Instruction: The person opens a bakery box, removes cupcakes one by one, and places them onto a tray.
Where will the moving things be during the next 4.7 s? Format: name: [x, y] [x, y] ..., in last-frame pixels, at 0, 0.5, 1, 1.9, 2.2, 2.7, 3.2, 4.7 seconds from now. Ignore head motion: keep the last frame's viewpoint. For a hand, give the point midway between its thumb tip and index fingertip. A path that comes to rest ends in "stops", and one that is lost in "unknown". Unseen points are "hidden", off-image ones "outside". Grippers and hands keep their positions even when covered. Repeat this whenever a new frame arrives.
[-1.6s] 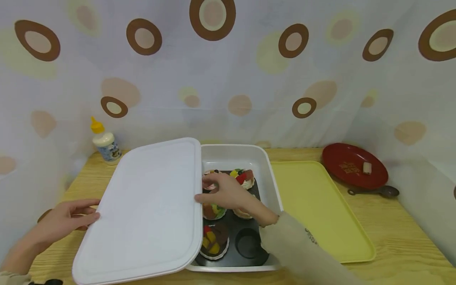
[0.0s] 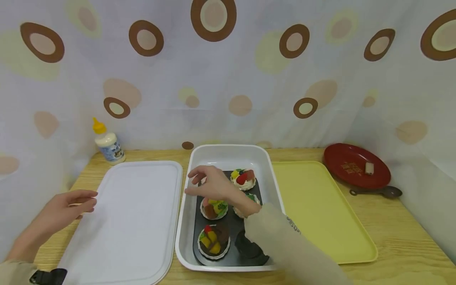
left hand: [108, 196] [166, 192] [194, 196] stops
right hand: [194, 183] [246, 169] [260, 174] [254, 173] [253, 177] [249, 179] [248, 179] [250, 169]

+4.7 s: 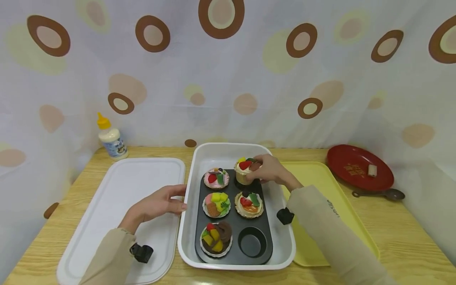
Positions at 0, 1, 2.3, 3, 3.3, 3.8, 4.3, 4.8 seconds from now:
cream cupcake with red, yellow and brown toppings: [246, 170] [272, 152] [290, 169] stops
right hand: [253, 169] [276, 153] [291, 169] [292, 168] [293, 168] [297, 157] [267, 164] [246, 174]

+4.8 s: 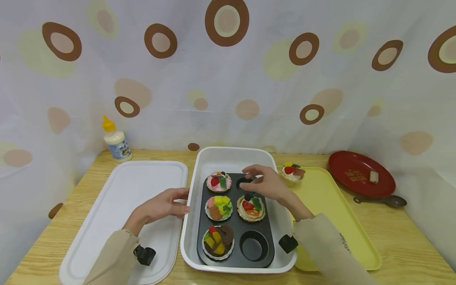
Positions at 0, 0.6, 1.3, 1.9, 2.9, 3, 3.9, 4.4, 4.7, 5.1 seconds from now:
cream cupcake with strawberry, leaf and dark berry: [251, 208] [251, 208] [249, 207] [248, 206] [263, 173] [269, 171] [315, 173] [324, 177] [323, 180] [321, 181]
right hand: [248, 178] [248, 205] [256, 207] [255, 203] [269, 174] [275, 173] [317, 171] [329, 178] [325, 181] [324, 178]

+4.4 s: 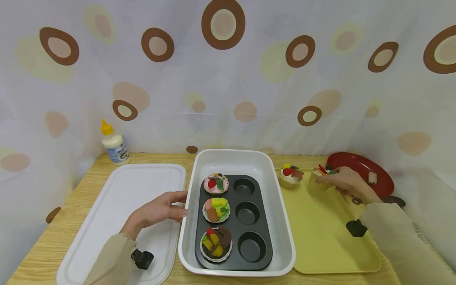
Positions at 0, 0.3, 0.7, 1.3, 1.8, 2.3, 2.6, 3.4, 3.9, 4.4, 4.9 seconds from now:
right hand: [327, 179] [323, 182] [322, 180] [322, 174] [289, 157] [240, 164] [234, 160] [222, 180] stops

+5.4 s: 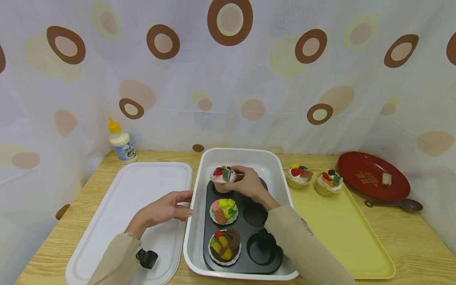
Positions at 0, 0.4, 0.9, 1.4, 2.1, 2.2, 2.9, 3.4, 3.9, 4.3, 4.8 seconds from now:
pink frosted cupcake: [223, 179] [224, 174] [234, 165] [274, 168] [307, 191] [307, 194] [304, 203] stops
right hand: [230, 178] [232, 172] [242, 166] [279, 165] [315, 186] [314, 189] [309, 199] [314, 198] [315, 181] [278, 178] [238, 179]

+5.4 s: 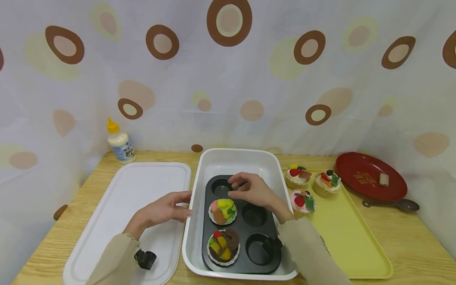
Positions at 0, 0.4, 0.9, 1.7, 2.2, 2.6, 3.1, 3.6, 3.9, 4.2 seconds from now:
brown cupcake with yellow, green and pink toppings: [222, 211] [222, 211] [222, 210] [222, 201] [223, 191] [226, 186] [265, 175] [295, 178] [313, 183] [331, 190]
right hand: [235, 187] [228, 205] [229, 210] [227, 197] [229, 188] [232, 183] [272, 172] [299, 174] [317, 178] [334, 185]

